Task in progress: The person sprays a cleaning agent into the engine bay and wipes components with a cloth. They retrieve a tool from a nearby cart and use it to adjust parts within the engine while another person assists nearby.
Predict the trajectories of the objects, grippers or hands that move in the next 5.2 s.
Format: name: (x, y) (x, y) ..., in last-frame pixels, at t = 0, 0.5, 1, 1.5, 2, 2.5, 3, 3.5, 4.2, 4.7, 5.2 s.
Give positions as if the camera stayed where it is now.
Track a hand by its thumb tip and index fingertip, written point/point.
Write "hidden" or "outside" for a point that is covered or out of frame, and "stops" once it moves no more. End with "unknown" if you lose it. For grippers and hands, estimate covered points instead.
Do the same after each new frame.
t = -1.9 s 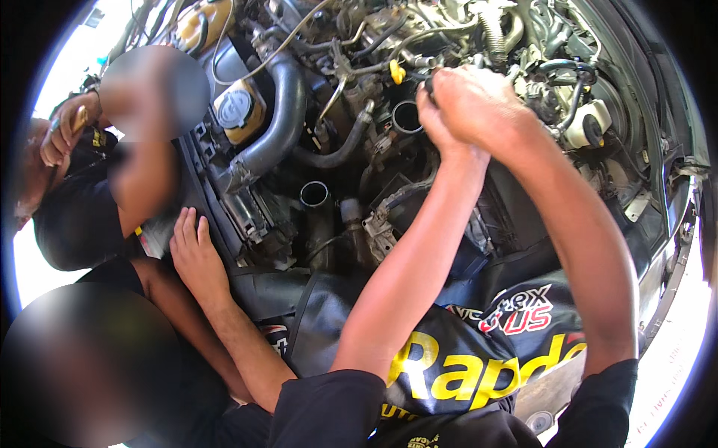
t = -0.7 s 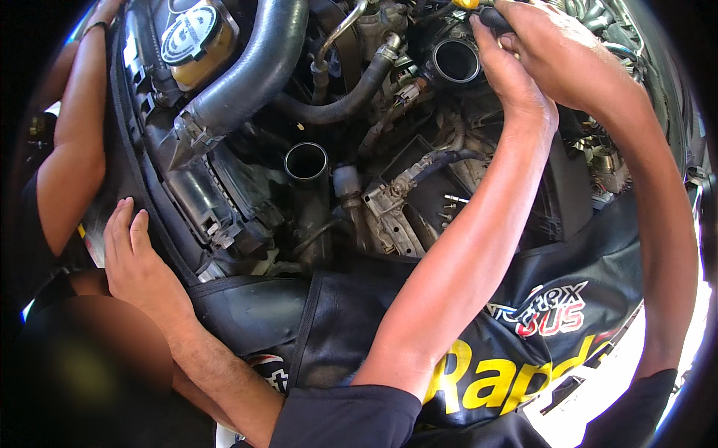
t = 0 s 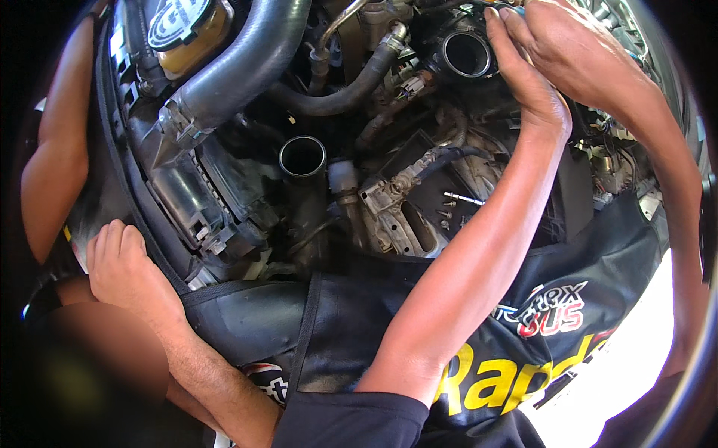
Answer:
long-nose pliers with teal and black handles: (507, 13) (503, 14) (500, 15) (497, 16) (513, 17) (645, 224) (632, 225) (625, 230) (633, 221) (640, 236) (657, 353)
left hand: (542, 29)/(553, 40) (131, 236)/(138, 248) (481, 32)/(495, 52) (512, 28)/(532, 38) (498, 20)/(522, 27) (447, 44)/(449, 43) (404, 9)/(391, 1) outside outside (435, 33)/(417, 18) (610, 380)/(626, 324)
right hand: (521, 44)/(536, 33) (501, 23)/(532, 45) (512, 30)/(541, 49) (493, 33)/(525, 55) (534, 48)/(555, 50) (636, 248)/(644, 213) (626, 250)/(620, 229) (625, 259)/(618, 238) (630, 250)/(624, 224) (620, 261)/(629, 225) (620, 336)/(649, 304)

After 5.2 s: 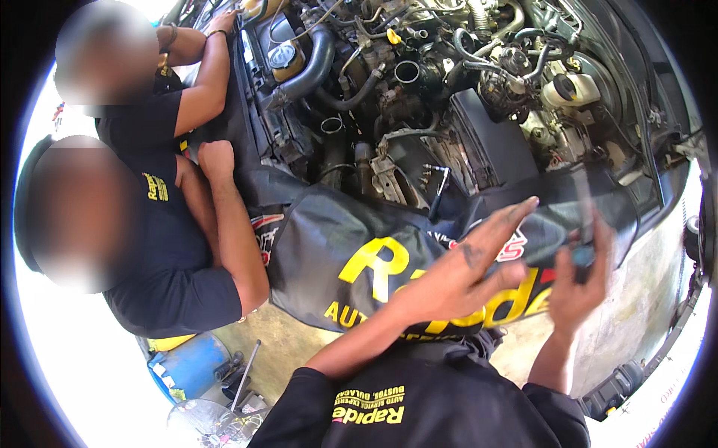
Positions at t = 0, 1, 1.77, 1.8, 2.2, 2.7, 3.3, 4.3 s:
long-nose pliers with teal and black handles: (585, 230) (457, 433) outside outside outside outside outside hidden
left hand: (525, 269)/(525, 203) (508, 382)/(515, 396) (451, 432)/(442, 427) (443, 435)/(434, 431) (441, 447)/(427, 444) outside outside outside/(431, 446)
right hand: (549, 245)/(580, 209) (488, 417)/(494, 391) outside outside outside outside outside outside/(447, 447)

